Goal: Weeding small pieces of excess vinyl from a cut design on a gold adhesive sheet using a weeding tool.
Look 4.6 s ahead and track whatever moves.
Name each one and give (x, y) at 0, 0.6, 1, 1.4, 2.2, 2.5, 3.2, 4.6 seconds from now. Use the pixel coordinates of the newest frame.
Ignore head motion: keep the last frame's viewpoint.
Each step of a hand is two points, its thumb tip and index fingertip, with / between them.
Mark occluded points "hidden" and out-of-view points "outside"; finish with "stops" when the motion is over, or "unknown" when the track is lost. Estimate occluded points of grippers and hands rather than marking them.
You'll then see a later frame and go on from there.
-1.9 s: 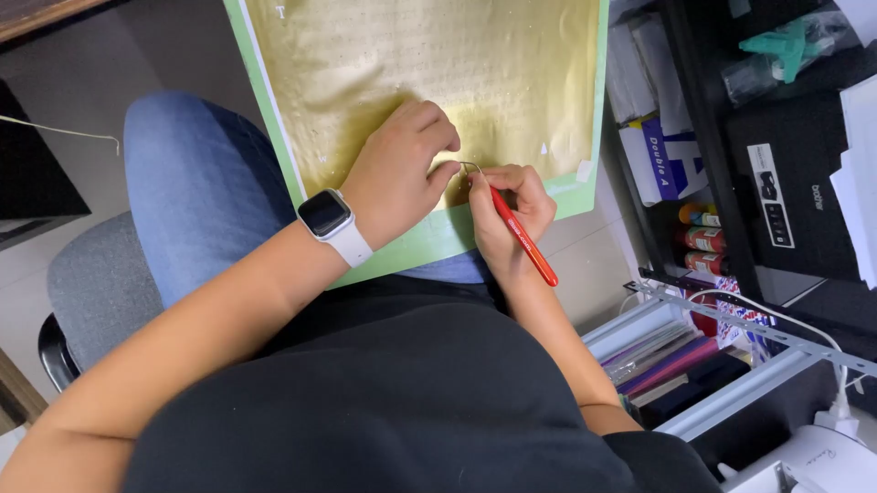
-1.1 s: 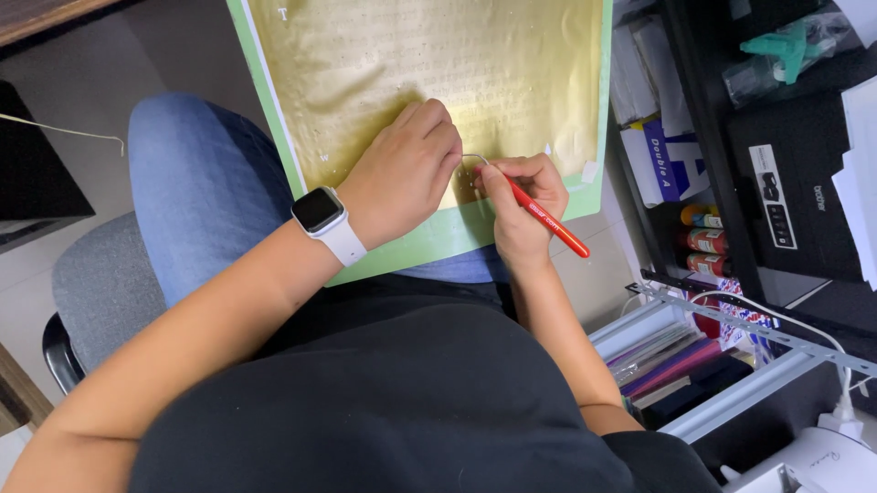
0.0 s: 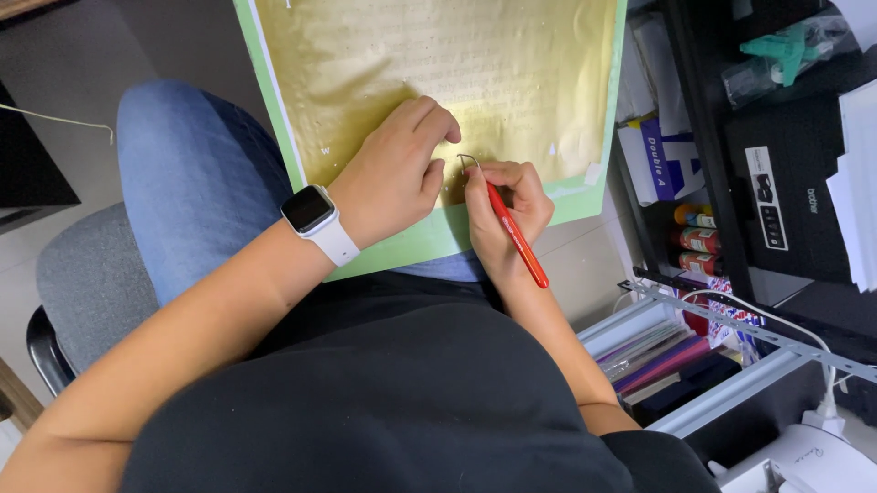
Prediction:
red-handled weeding tool: (513, 229) (514, 227) (516, 226) (518, 223) (521, 220) (519, 220) (534, 208) (503, 233)
left hand: (433, 163)/(450, 142) (438, 156)/(448, 142) (440, 157)/(448, 142) (437, 153)/(448, 143) (438, 149)/(448, 142) (444, 152)/(450, 134) (453, 140)/(448, 158) (431, 175)/(443, 141)

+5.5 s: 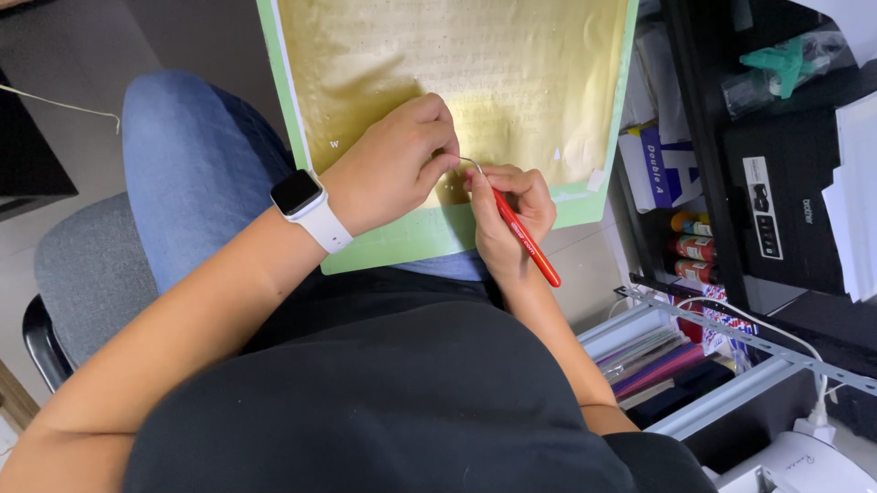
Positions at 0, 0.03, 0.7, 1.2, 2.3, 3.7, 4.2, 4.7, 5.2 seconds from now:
red-handled weeding tool: (518, 229) (518, 229) (510, 224) (496, 233) (497, 231) (497, 228) (488, 231) stops
left hand: (453, 160)/(442, 163) (453, 159)/(442, 163) (420, 183)/(432, 154) (420, 181)/(433, 151) (426, 161)/(432, 139) (415, 146)/(423, 150) (405, 167)/(422, 144) stops
right hand: (473, 174)/(487, 187) (475, 173)/(488, 186) (463, 165)/(474, 173) (458, 171)/(467, 182) (459, 170)/(466, 180) (450, 173)/(459, 184) (443, 173)/(453, 186) stops

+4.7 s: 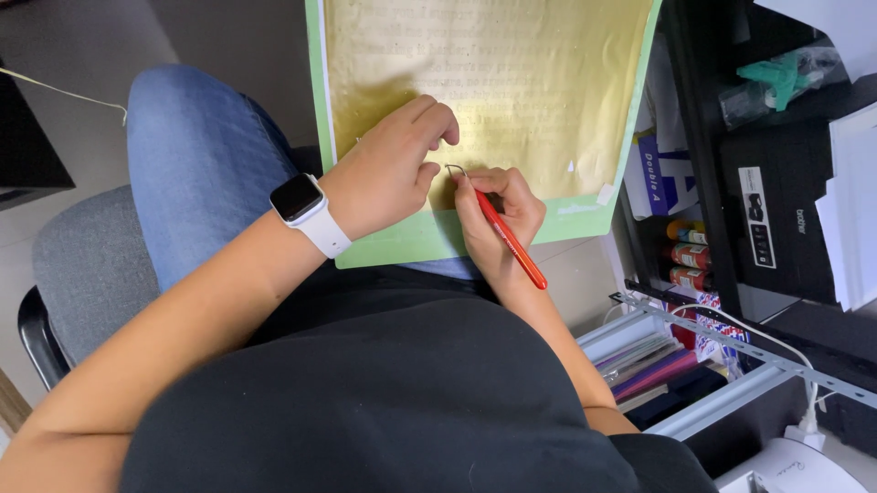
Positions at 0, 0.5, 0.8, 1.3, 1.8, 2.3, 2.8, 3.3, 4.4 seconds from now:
red-handled weeding tool: (504, 233) (503, 234) (506, 234) (506, 231) (525, 221) (663, 194) (645, 193) (677, 218) (589, 211)
green cutting mat with gold vinyl sheet: (476, 92) (475, 92) (475, 92) (476, 90) (477, 90) (478, 91) (481, 79) (483, 75) (472, 72)
left hand: (427, 168)/(446, 145) (429, 169)/(446, 144) (430, 167)/(447, 145) (436, 165)/(447, 140) (449, 156)/(442, 162) (444, 147)/(436, 154) (506, 205)/(513, 185) (532, 202)/(516, 192) (522, 190)/(530, 180)
right hand: (462, 177)/(471, 188) (462, 177)/(469, 188) (466, 178)/(473, 188) (462, 176)/(470, 188) (476, 170)/(485, 179) (672, 129)/(663, 136) (618, 141)/(638, 146) (712, 172)/(687, 138) (554, 159)/(562, 170)

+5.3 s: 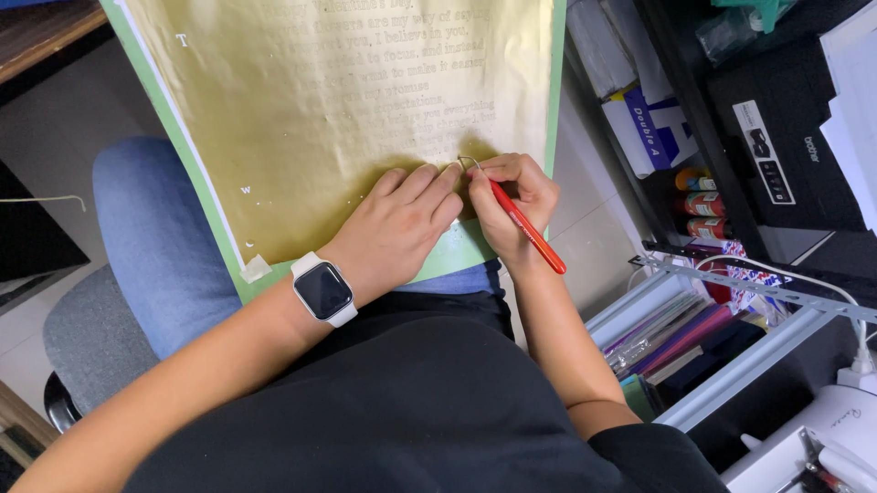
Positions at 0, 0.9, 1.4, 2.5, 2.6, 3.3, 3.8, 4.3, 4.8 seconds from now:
red-handled weeding tool: (518, 219) (526, 212) (535, 213) (531, 216) (526, 218) (546, 219) (548, 212) (499, 227) (494, 229)
left hand: (449, 216)/(456, 194) (450, 218)/(451, 199) (449, 221)/(445, 201) (450, 222)/(442, 203) (450, 221)/(443, 203) (448, 208)/(444, 189) (434, 193)/(426, 203) (433, 231)/(422, 223) (433, 232)/(407, 224)
right hand: (477, 171)/(485, 180) (481, 168)/(490, 178) (484, 173)/(494, 183) (481, 177)/(492, 186) (479, 175)/(489, 185) (478, 188)/(496, 194) (482, 185)/(498, 187) (451, 177)/(463, 186) (445, 178)/(455, 189)

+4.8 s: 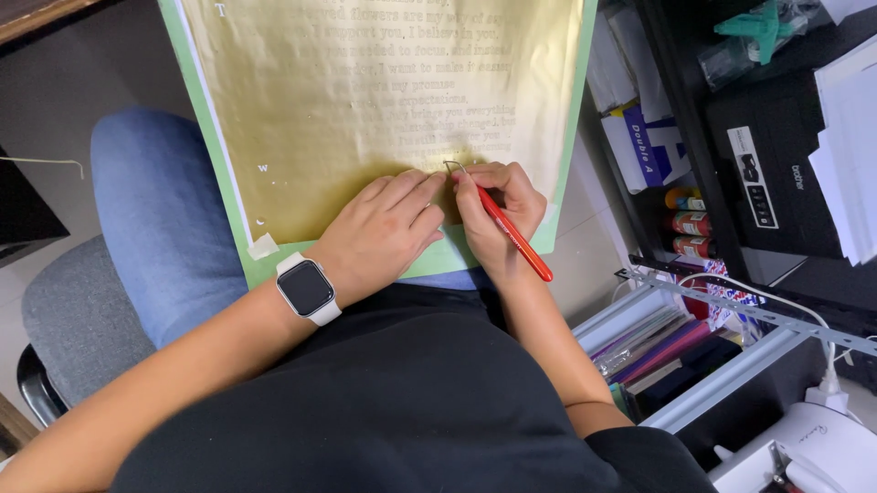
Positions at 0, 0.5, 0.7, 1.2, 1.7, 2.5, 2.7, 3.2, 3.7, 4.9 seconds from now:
red-handled weeding tool: (507, 227) (507, 227) (505, 224) (511, 222) (516, 217) (517, 215) (517, 215) (527, 219) (542, 219) (506, 244)
green cutting mat with gold vinyl sheet: (389, 90) (389, 90) (390, 90) (390, 90) (391, 89) (393, 89) (393, 90) (393, 90) (393, 90) (407, 94)
left hand: (448, 226)/(424, 216) (447, 227)/(424, 214) (447, 228)/(425, 211) (445, 229)/(424, 210) (445, 232)/(427, 208) (433, 187)/(429, 162) (432, 189)/(428, 165) (431, 189)/(430, 165) (435, 188)/(432, 183) (426, 187)/(421, 171)
right hand: (463, 174)/(472, 185) (461, 173)/(470, 184) (462, 173)/(471, 185) (466, 171)/(475, 182) (466, 170)/(474, 178) (466, 168)/(475, 178) (465, 169)/(473, 179) (475, 170)/(484, 183) (499, 166)/(505, 178) (460, 182)/(469, 188)

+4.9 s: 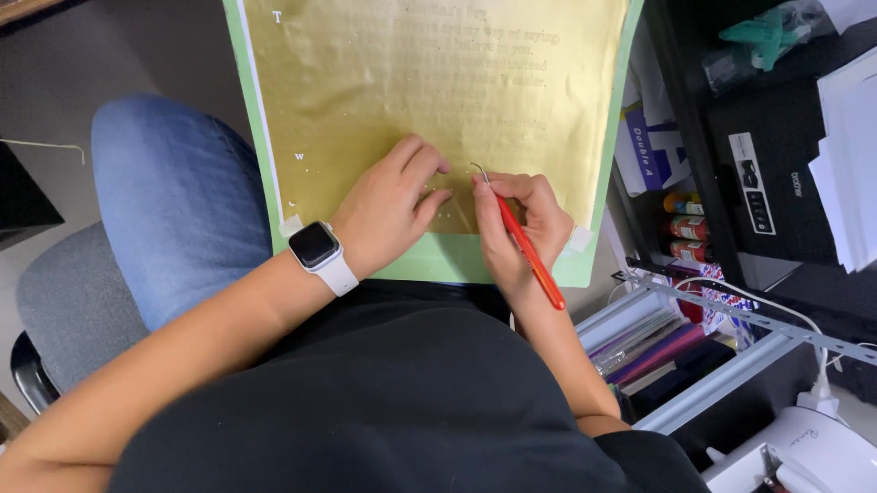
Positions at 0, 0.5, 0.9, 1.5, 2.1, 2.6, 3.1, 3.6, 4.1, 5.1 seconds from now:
red-handled weeding tool: (525, 246) (515, 238) (516, 237) (518, 235) (522, 233) (522, 231) (522, 229) (525, 233) (527, 228) (534, 233)

